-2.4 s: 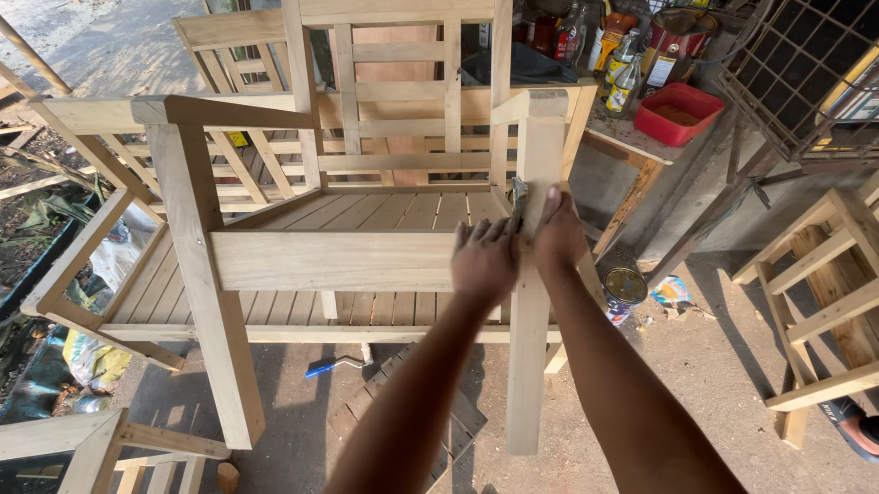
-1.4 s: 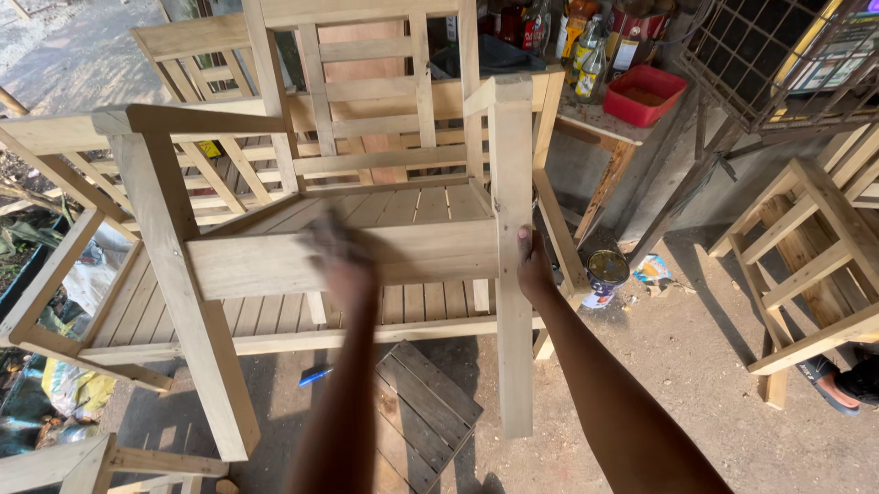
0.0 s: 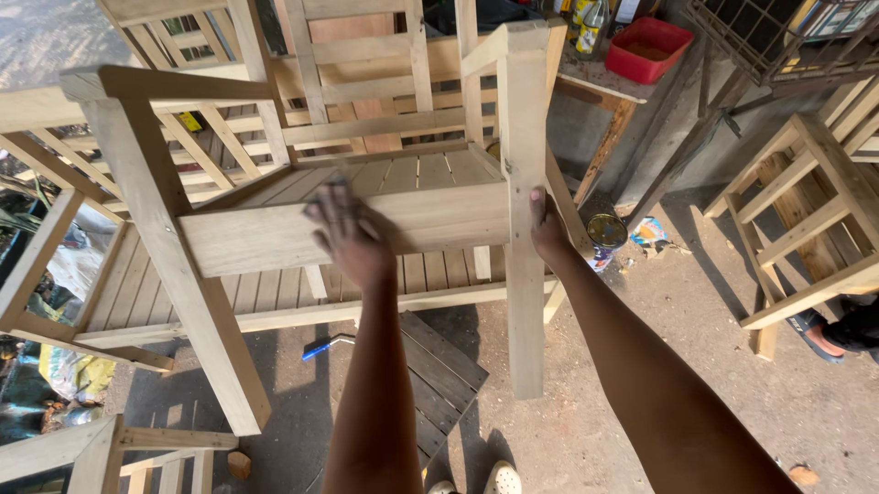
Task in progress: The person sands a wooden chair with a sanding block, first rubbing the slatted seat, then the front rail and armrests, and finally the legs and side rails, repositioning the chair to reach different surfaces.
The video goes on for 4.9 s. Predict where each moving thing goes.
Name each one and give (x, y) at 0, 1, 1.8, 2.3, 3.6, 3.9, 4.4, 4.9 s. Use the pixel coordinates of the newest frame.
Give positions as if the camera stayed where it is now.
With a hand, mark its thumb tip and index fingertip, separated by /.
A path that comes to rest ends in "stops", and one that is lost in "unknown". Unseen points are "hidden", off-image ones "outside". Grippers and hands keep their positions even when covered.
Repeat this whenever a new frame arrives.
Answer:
dark folded sandpaper pad: (336, 195) (348, 217) (503, 240) (233, 256) (322, 239) (270, 229) (234, 201) (225, 216)
left hand: (360, 207)/(346, 180) (378, 225)/(360, 200) (493, 256)/(498, 226) (253, 265)/(257, 242) (323, 261)/(313, 230) (295, 244)/(278, 214) (255, 223)/(244, 194) (249, 237)/(239, 218)
right hand: (533, 185)/(524, 192) (530, 189)/(527, 196) (542, 183)/(520, 197) (537, 204)/(551, 209) (391, 264)/(436, 193) (386, 265)/(435, 191) (385, 262)/(433, 187) (411, 279)/(426, 198)

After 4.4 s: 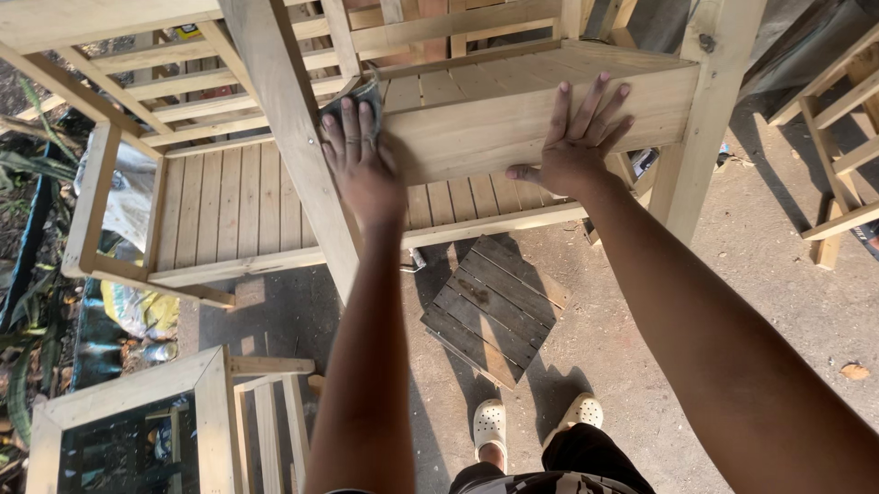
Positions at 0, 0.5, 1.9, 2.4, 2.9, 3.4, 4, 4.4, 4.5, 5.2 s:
dark folded sandpaper pad: (353, 107) (346, 125) (688, 67) (704, 180) (735, 148) (722, 200) (695, 227) (689, 257) (694, 233) (688, 310)
left hand: (375, 134)/(365, 97) (371, 150)/(359, 127) (684, 74)/(691, 31) (684, 182)/(711, 143) (724, 152)/(735, 135) (711, 200)/(731, 181) (672, 230)/(705, 214) (665, 252)/(699, 240) (670, 235)/(702, 222) (665, 292)/(701, 282)
right hand: (507, 176)/(570, 83) (533, 193)/(557, 99) (666, 216)/(665, 182) (665, 236)/(658, 216) (684, 242)/(676, 200) (687, 244)/(682, 229) (719, 201)/(685, 201) (710, 215)/(673, 218) (715, 213)/(677, 219) (718, 235)/(671, 244)

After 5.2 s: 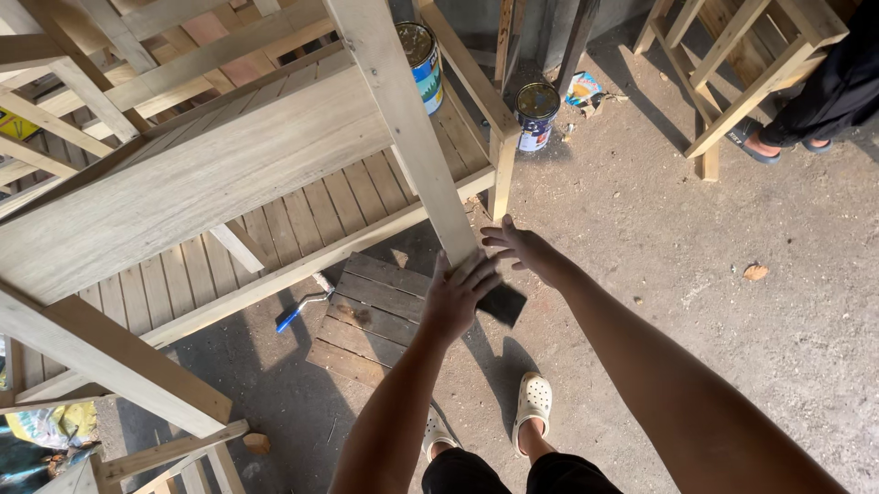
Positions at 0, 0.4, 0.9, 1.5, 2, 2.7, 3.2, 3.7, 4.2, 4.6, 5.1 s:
dark folded sandpaper pad: (499, 299) (501, 282) (492, 290) (441, 281) (427, 251) (434, 259) (417, 244) (455, 277) (507, 216) (468, 214) (458, 186)
left hand: (477, 286)/(503, 268) (478, 281)/(501, 264) (461, 289)/(491, 270) (456, 274)/(463, 272) (445, 247)/(461, 256) (420, 233)/(441, 229) (419, 228)/(449, 234) (458, 264)/(464, 291) (418, 185)/(407, 190) (422, 180)/(415, 175) (422, 179)/(415, 175)
right hand: (507, 217)/(485, 230) (508, 231)/(488, 247) (515, 237)/(492, 249) (483, 244)/(475, 249) (479, 244)/(472, 241) (442, 184)/(441, 172) (444, 190)/(443, 184) (485, 196)/(475, 197) (503, 206)/(500, 222) (474, 207)/(452, 235) (464, 188)/(440, 207)

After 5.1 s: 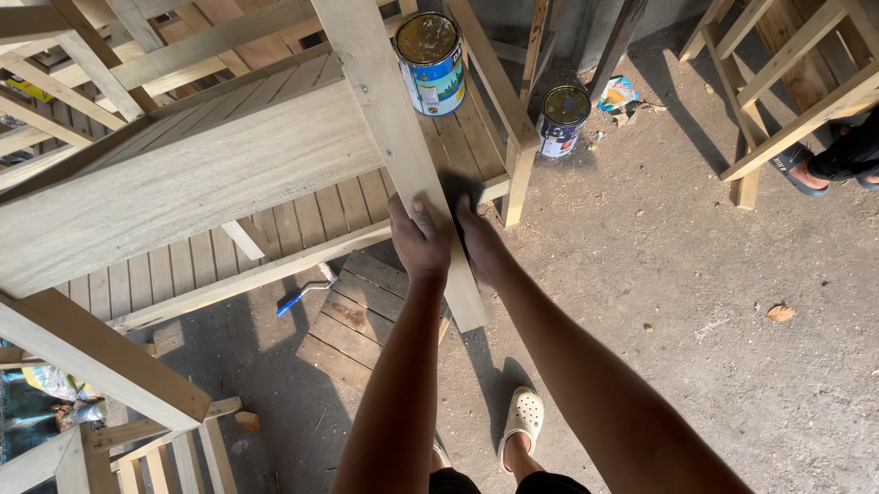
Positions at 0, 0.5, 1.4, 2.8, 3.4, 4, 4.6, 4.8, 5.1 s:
dark folded sandpaper pad: (461, 200) (457, 172) (438, 115) outside outside outside outside outside outside
left hand: (415, 199)/(411, 189) (415, 200)/(411, 192) (336, 51)/(321, 82) (369, 61)/outside (365, 53)/outside (345, 46)/outside (346, 49)/outside (347, 51)/outside (307, 26)/outside
right hand: (468, 204)/(441, 220) (457, 185)/(433, 197) (437, 119)/(411, 139) outside/(372, 7) outside outside outside outside outside

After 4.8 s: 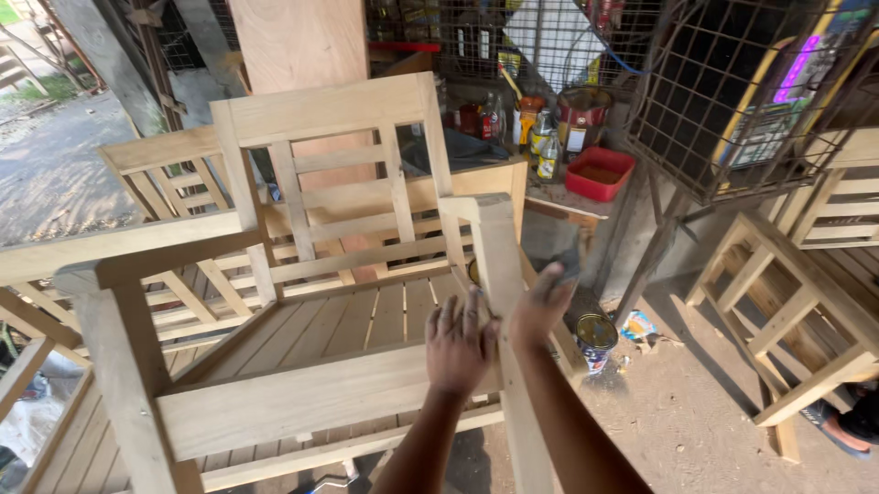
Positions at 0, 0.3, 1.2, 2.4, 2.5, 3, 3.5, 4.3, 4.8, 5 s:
dark folded sandpaper pad: (563, 266) (514, 179) (501, 238) (467, 205) (469, 202) (462, 205) (465, 209) (498, 218) (233, 416) (298, 384)
left hand: (493, 321)/(471, 287) (475, 307)/(464, 282) (478, 241)/(494, 205) (500, 244)/(516, 226) (497, 249)/(510, 231) (510, 200)/(502, 182) (514, 214)/(511, 182) (513, 254)/(524, 210) (264, 407)/(258, 374) (337, 373)/(324, 347)
right hand: (546, 257)/(563, 236) (490, 193)/(523, 165) (508, 241)/(502, 223) (521, 244)/(511, 231) (521, 241)/(511, 228) (516, 240)/(508, 229) (516, 235)/(507, 228) (538, 265)/(531, 262) (477, 312)/(502, 282) (441, 331)/(454, 328)

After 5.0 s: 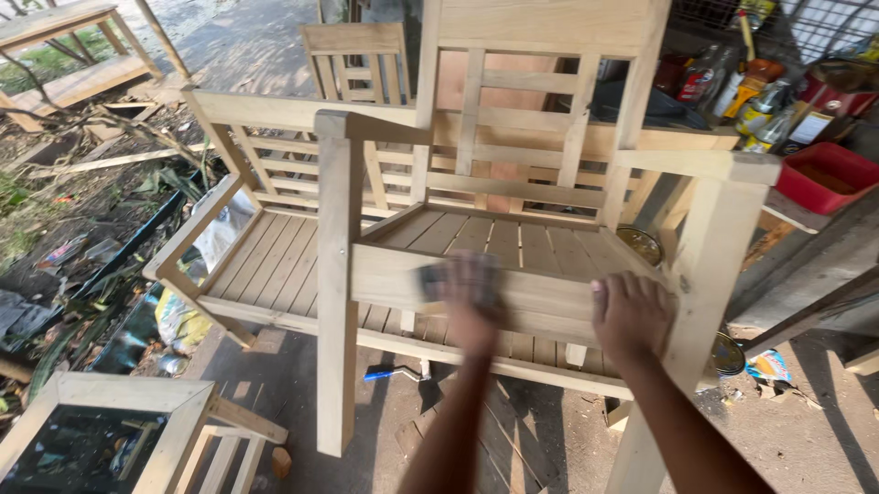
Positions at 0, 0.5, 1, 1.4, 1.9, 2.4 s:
dark folded sandpaper pad: (453, 281) (519, 273) (464, 260) (377, 288) (426, 298) (443, 307)
left hand: (487, 285)/(486, 257) (540, 280)/(537, 263) (508, 269)/(493, 238) (411, 282)/(400, 258) (451, 304)/(448, 272) (458, 307)/(431, 292)
right hand: (598, 284)/(608, 286) (603, 284)/(608, 285) (609, 282)/(600, 275) (627, 266)/(609, 261) (598, 299)/(591, 276) (591, 280)/(578, 270)

